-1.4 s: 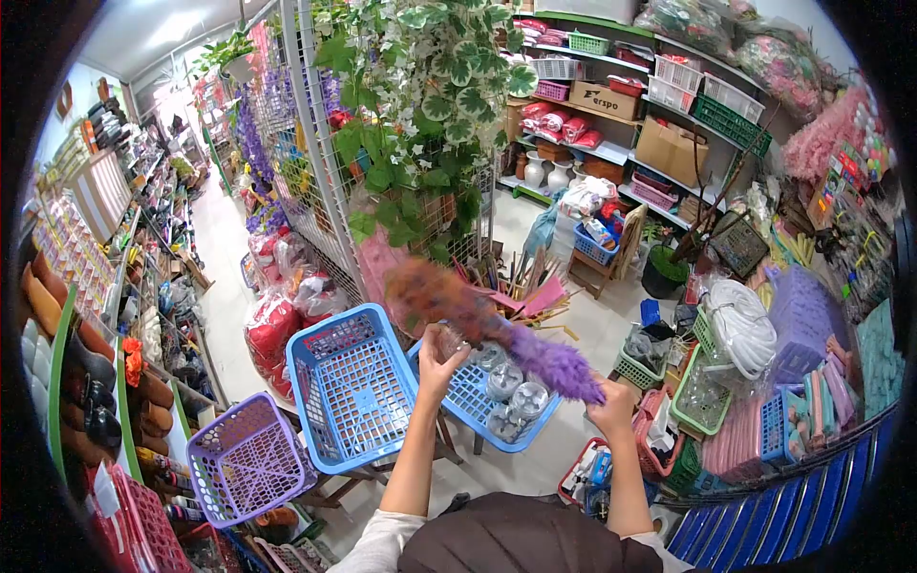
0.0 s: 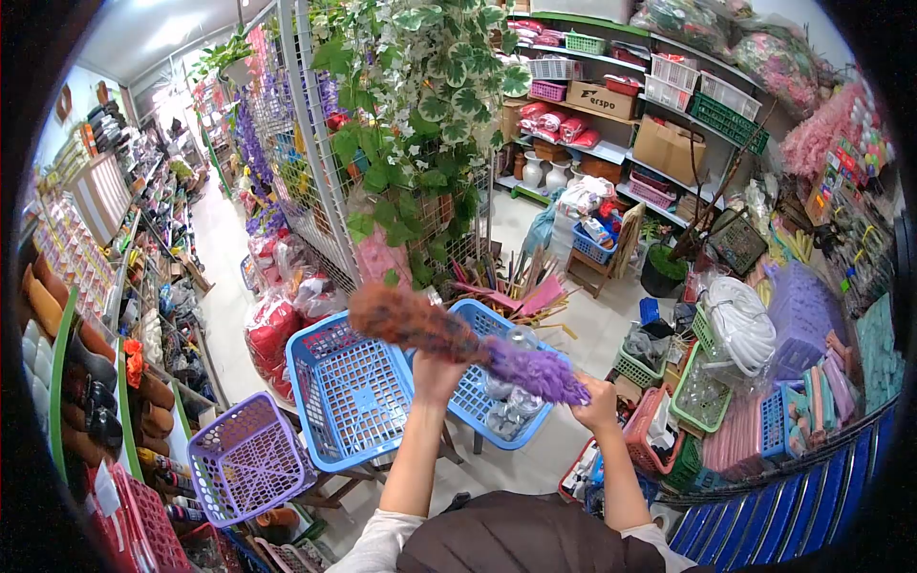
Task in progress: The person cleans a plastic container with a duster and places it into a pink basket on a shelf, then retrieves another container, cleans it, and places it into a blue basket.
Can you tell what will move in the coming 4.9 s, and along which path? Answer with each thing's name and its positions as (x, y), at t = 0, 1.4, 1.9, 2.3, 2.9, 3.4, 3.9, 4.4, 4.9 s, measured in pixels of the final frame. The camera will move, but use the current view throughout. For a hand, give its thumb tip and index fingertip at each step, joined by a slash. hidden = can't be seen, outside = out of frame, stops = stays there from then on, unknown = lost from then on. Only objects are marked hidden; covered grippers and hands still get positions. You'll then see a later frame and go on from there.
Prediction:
purple and brown duster: (473, 348) (470, 317) (465, 321) (464, 325) (453, 351) (475, 305) (498, 331) (515, 355) (507, 359)
clear round plastic container: (441, 351) (451, 341) (447, 344) (448, 348) (442, 326) (458, 339) (421, 333) (415, 329) (434, 325)
left hand: (421, 326)/(446, 314) (428, 327)/(445, 315) (420, 325)/(443, 314) (425, 324)/(444, 317) (419, 329)/(437, 321) (437, 334)/(458, 325) (378, 329)/(423, 312) (379, 323)/(429, 302) (397, 325)/(444, 312)
right hand: (567, 396)/(567, 377) (553, 388)/(554, 369) (552, 387)/(553, 367) (553, 389)/(554, 370) (548, 398)/(544, 376) (540, 390)/(546, 369) (586, 402)/(587, 380) (610, 403)/(609, 384) (611, 402)/(609, 385)

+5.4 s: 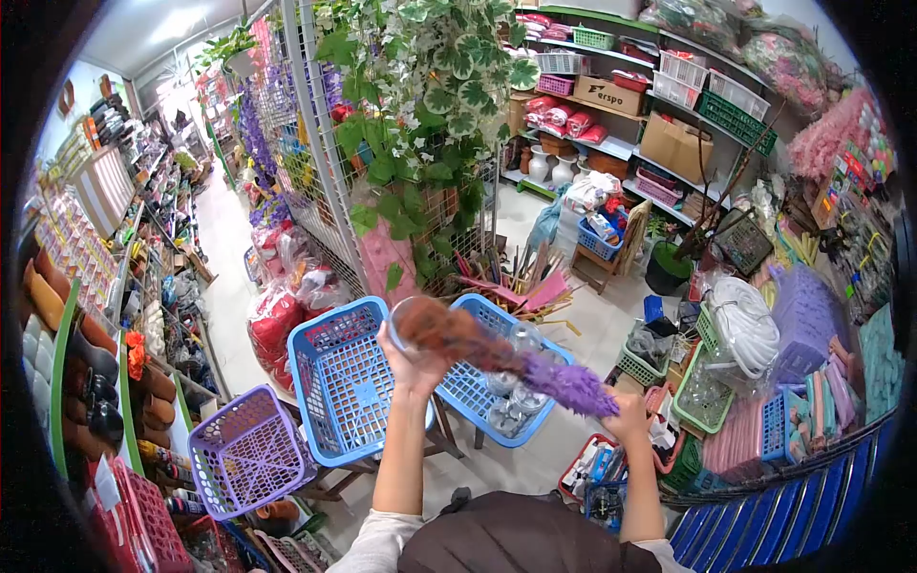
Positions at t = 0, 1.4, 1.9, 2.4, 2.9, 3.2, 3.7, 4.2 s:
purple and brown duster: (509, 358) (451, 363) (456, 373) stops
clear round plastic container: (415, 325) (446, 389) (398, 453) outside hidden hidden hidden hidden
left hand: (377, 323)/(424, 310) (409, 385)/(456, 381) (358, 461)/(401, 433) outside/(299, 572) unknown
right hand: (597, 410)/(595, 392) (484, 374)/(487, 358) (406, 437)/(393, 423) (289, 570)/(275, 567) unknown

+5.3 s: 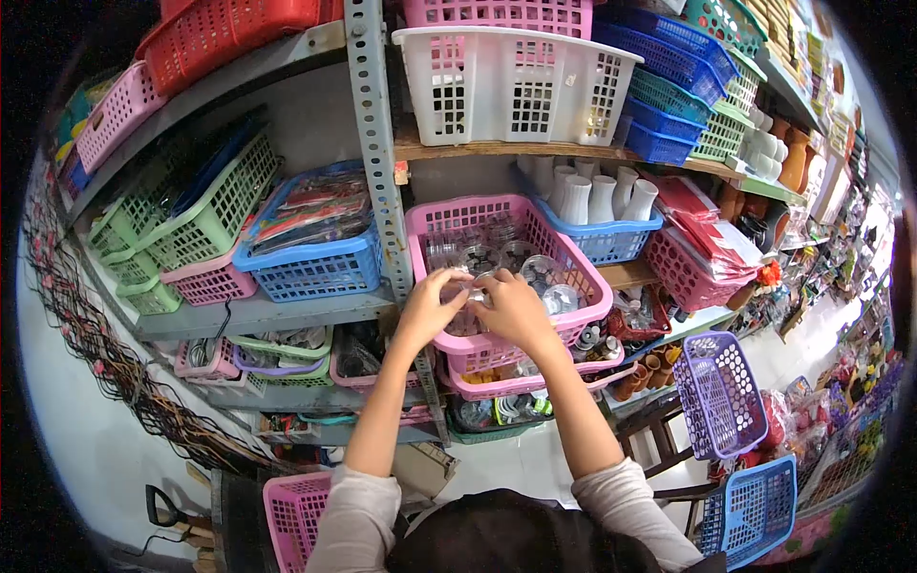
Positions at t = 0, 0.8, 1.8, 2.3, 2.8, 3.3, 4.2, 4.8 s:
left hand: (466, 294)/(468, 278) (673, 410)/(679, 393) outside outside outside outside outside unknown
right hand: (477, 308)/(483, 287) (681, 417)/(696, 399) outside outside outside outside unknown

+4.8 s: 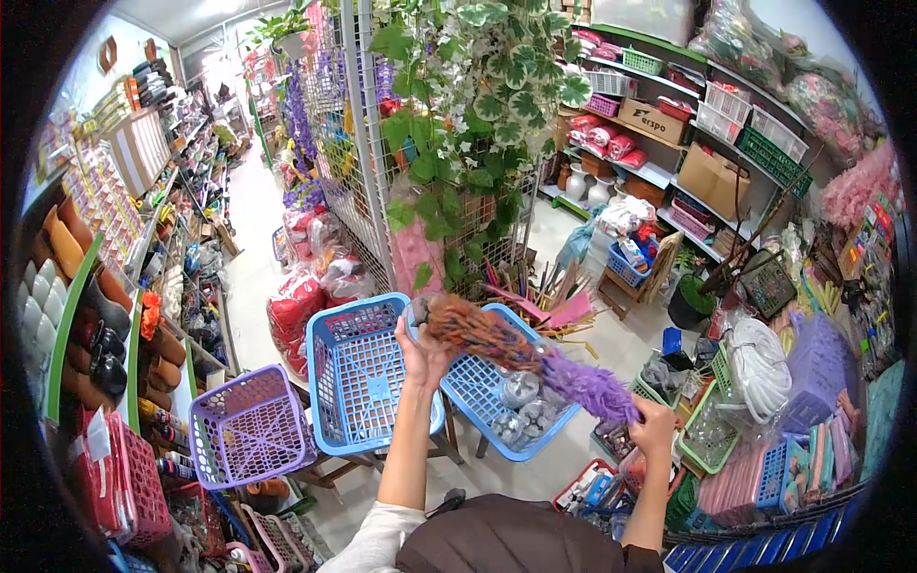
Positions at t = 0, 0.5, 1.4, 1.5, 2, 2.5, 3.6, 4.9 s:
purple and brown duster: (533, 360) (498, 360) (472, 371) (491, 350) (449, 373) (473, 328) (463, 347) (450, 334)
clear round plastic container: (426, 319) (424, 308) (410, 315) (396, 327) (416, 320) (414, 343) (373, 362) (368, 335)
left hand: (396, 318)/(442, 303) (382, 309)/(432, 290) (368, 324)/(421, 306) (357, 324)/(406, 301) (393, 338)/(421, 335) (409, 343)/(411, 313) (318, 361)/(367, 343) (334, 351)/(364, 315)
right hand: (626, 412)/(628, 396) (610, 403)/(610, 390) (585, 409)/(583, 394) (594, 405)/(594, 390) (569, 410)/(568, 394) (583, 399)/(584, 385) (561, 401)/(562, 383) (526, 407)/(525, 390)

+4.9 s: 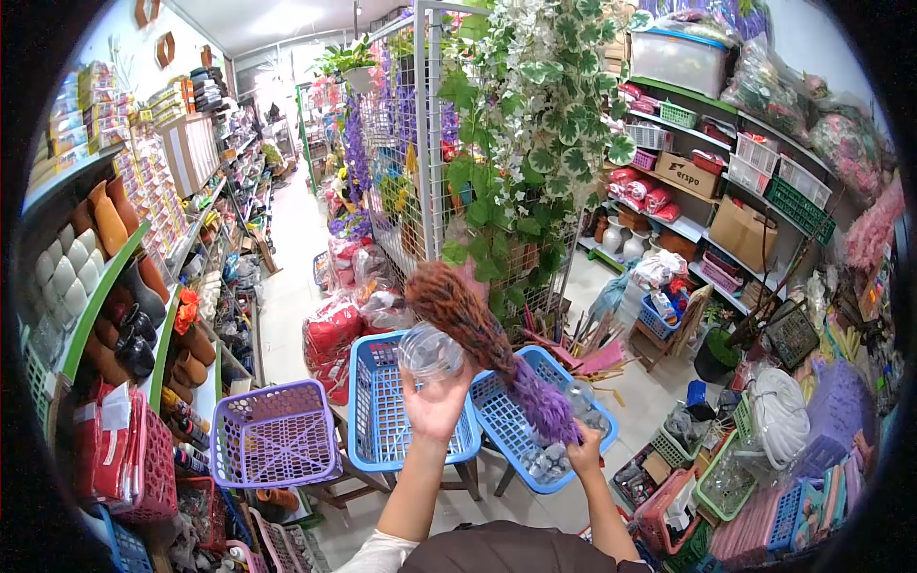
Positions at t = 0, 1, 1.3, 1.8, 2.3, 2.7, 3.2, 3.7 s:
purple and brown duster: (502, 362) (462, 392) (477, 361) (509, 341) (473, 406) (504, 377) (519, 380) (520, 394)
clear round plastic container: (430, 355) (452, 386) (464, 385) (476, 389) (451, 369) (464, 375) (486, 396) (508, 409)
left hand: (395, 366)/(428, 337) (423, 367)/(447, 357) (476, 385)/(453, 350) (473, 387)/(470, 367) (417, 372)/(436, 360) (444, 369)/(443, 355) (470, 389)/(469, 381) (492, 400)/(492, 393)
right hand: (561, 436)/(562, 421) (558, 440)/(557, 424) (560, 434)/(560, 418) (582, 418)/(585, 402) (563, 449)/(565, 433) (573, 443)/(575, 427) (559, 443)/(564, 429) (549, 442)/(557, 435)

